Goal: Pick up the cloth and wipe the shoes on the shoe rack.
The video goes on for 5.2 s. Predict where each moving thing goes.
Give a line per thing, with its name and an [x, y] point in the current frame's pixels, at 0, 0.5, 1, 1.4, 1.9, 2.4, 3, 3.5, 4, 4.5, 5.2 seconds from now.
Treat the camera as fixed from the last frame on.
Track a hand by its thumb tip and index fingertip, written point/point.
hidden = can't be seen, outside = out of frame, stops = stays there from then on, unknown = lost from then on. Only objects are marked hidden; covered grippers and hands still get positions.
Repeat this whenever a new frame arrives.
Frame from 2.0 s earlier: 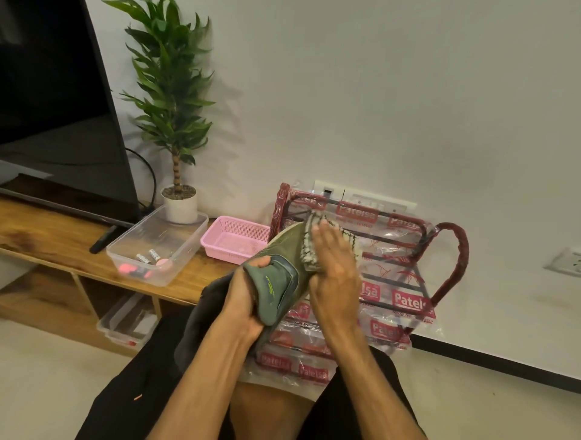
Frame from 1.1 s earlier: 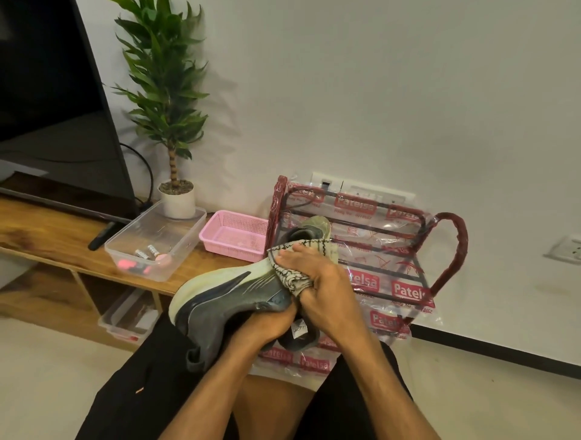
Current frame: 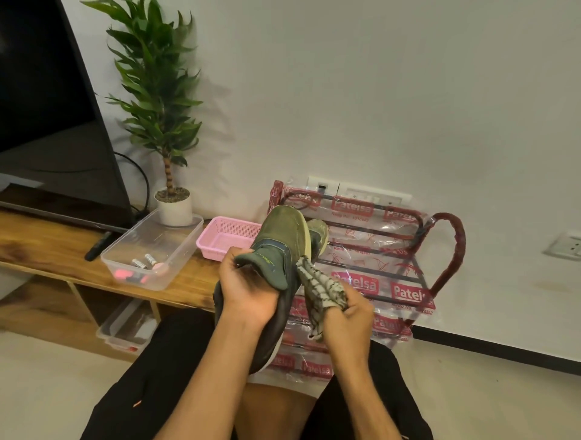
green and grey sneaker: [274, 270] [321, 257] [371, 247] [359, 259] [358, 257] [358, 259] [358, 264] stops
green and grey sneaker: [317, 238] [317, 238] [317, 238] [317, 238] [317, 238] [317, 238] [301, 245] [308, 251] [311, 246] [312, 239] [314, 215]
black and white patterned cloth: [320, 293] [351, 289] [395, 274] [391, 258] [388, 258] [385, 263] [403, 255] [379, 230] [369, 213] [361, 216] [346, 188]
left hand: [253, 249]/[262, 248] [304, 238]/[307, 239] [367, 230]/[369, 227] [354, 241]/[365, 251] [350, 241]/[335, 246] [352, 253]/[346, 237] [323, 230]/[331, 238] [310, 238]/[303, 242] [314, 230]/[315, 239] [323, 246]/[326, 243] [336, 254]/[340, 217]
right hand: [320, 293]/[314, 270] [331, 295]/[344, 274] [381, 275]/[389, 269] [382, 258]/[390, 256] [379, 259]/[383, 259] [373, 262]/[378, 257] [398, 255]/[403, 251] [377, 226]/[381, 218] [365, 212]/[374, 201] [357, 216]/[364, 205] [331, 198]/[347, 177]

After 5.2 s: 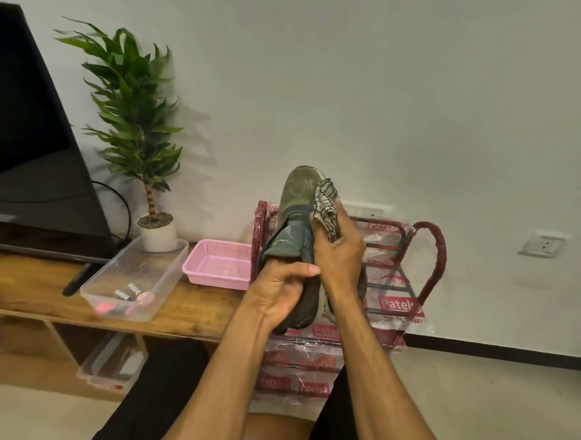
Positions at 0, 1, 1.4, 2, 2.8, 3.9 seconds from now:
green and grey sneaker: [295, 240] [274, 276] [276, 282] [276, 291] [281, 302] [271, 295]
black and white patterned cloth: [326, 208] [292, 249] [289, 271] [300, 281] [292, 292] [279, 305]
left hand: [321, 274]/[322, 237] [271, 269]/[281, 251] [271, 274]/[285, 264] [272, 282]/[288, 274] [270, 286]/[288, 282] [262, 285]/[278, 281]
right hand: [312, 219]/[326, 197] [271, 257]/[284, 225] [283, 282]/[292, 248] [289, 303]/[293, 267] [291, 305]/[286, 288] [273, 309]/[274, 300]

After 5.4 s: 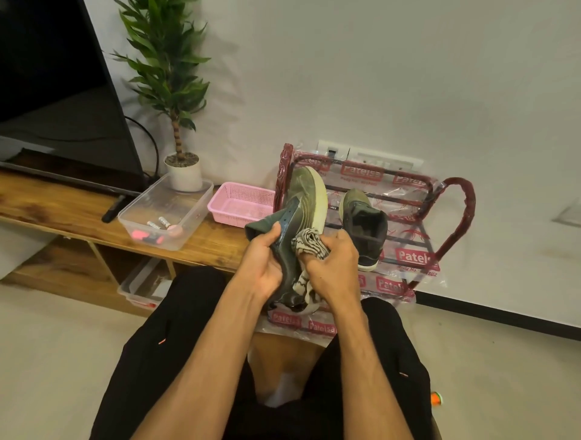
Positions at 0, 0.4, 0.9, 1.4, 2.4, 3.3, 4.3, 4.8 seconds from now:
green and grey sneaker: [294, 238] [293, 235] [299, 248] [306, 251] [306, 250] [306, 254] [306, 253] [298, 258]
black and white patterned cloth: [309, 251] [307, 252] [343, 247] [335, 251] [330, 244] [328, 254] [324, 251] [318, 257]
left hand: [283, 226]/[298, 224] [280, 225]/[295, 223] [279, 231]/[294, 228] [305, 246]/[314, 235] [308, 241]/[314, 230] [317, 265]/[328, 248] [305, 266]/[316, 247] [298, 269]/[302, 248]
right hand: [302, 249]/[308, 247] [302, 254]/[306, 256] [328, 233]/[333, 231] [320, 239]/[325, 247] [323, 237]/[324, 239] [321, 247]/[325, 252] [319, 247]/[320, 251] [312, 252]/[314, 253]

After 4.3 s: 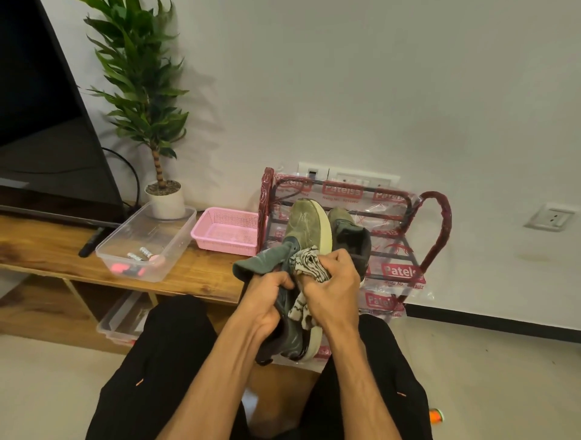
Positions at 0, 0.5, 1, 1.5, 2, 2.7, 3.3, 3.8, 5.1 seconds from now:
green and grey sneaker: [290, 277] [283, 283] [285, 289] [289, 300] [289, 291] [295, 288] [292, 292] [295, 283] [292, 269]
black and white patterned cloth: [308, 274] [303, 280] [307, 270] [318, 261] [308, 264] [315, 265] [303, 276] [320, 288] [332, 262]
left hand: [290, 290]/[300, 270] [283, 294]/[287, 272] [286, 295]/[293, 276] [283, 293]/[297, 277] [284, 291]/[294, 275] [300, 297]/[303, 265] [277, 247]/[308, 254] [293, 260]/[309, 253] [295, 248]/[306, 249]
right hand: [302, 270]/[304, 274] [296, 276]/[298, 276] [304, 263]/[306, 266] [316, 253]/[321, 252] [302, 260]/[307, 262] [313, 261]/[314, 263] [296, 279]/[300, 269] [306, 281]/[311, 280] [315, 252]/[320, 243]

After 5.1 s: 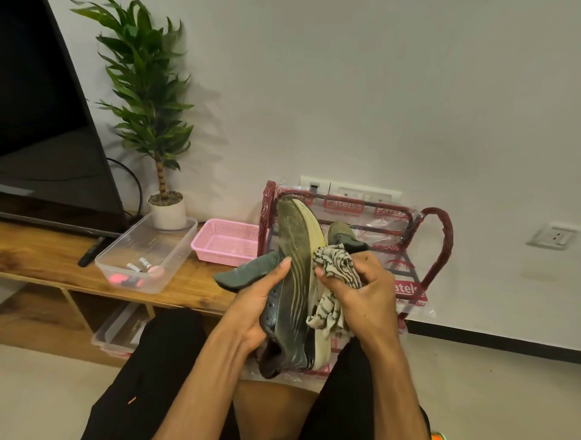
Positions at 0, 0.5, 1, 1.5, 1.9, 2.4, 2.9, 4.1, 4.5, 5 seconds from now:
green and grey sneaker: [292, 286] [285, 295] [283, 301] [281, 305] [281, 313] [285, 308] [281, 307] [286, 321] [283, 321] [274, 316]
black and white patterned cloth: [332, 279] [324, 275] [314, 270] [315, 271] [315, 264] [321, 251] [314, 242] [319, 247] [319, 249] [307, 289]
left hand: [295, 265]/[307, 265] [299, 262]/[315, 267] [309, 281]/[318, 288] [305, 287]/[313, 291] [312, 296]/[315, 299] [308, 280]/[314, 287] [301, 279]/[306, 286] [308, 300]/[312, 302] [314, 299]/[317, 293] [294, 289]/[302, 295]
right hand: [316, 269]/[321, 260] [310, 266]/[312, 256] [309, 269]/[307, 252] [311, 263]/[306, 259] [316, 263]/[311, 254] [319, 251]/[317, 238] [312, 240]/[311, 228] [318, 246]/[316, 235] [318, 252]/[318, 241] [301, 277]/[300, 272]

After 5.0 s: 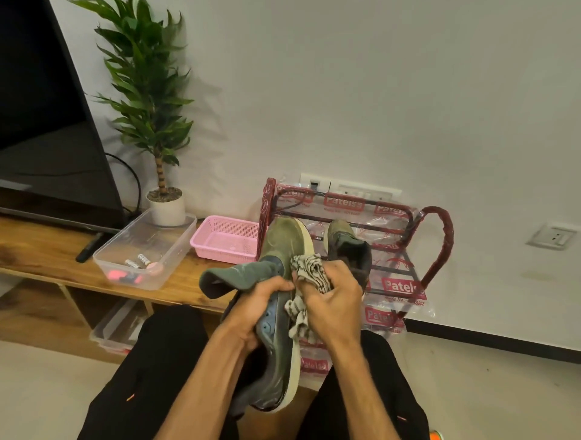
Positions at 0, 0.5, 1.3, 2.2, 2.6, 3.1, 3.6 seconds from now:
green and grey sneaker: [274, 313] [273, 318] [256, 287] [294, 242] [295, 272] [275, 242] [265, 234]
black and white patterned cloth: [308, 286] [299, 295] [295, 329] [321, 268] [339, 266] [313, 261] [304, 259]
left hand: [295, 286]/[302, 292] [281, 282]/[299, 285] [254, 248]/[263, 244] [301, 279]/[298, 228] [291, 259]/[292, 245] [289, 246]/[287, 226] [282, 244]/[285, 227]
right hand: [301, 274]/[301, 269] [289, 285]/[290, 283] [271, 318]/[284, 325] [308, 250]/[314, 248] [330, 255]/[335, 253] [310, 257]/[309, 260] [300, 255]/[301, 257]

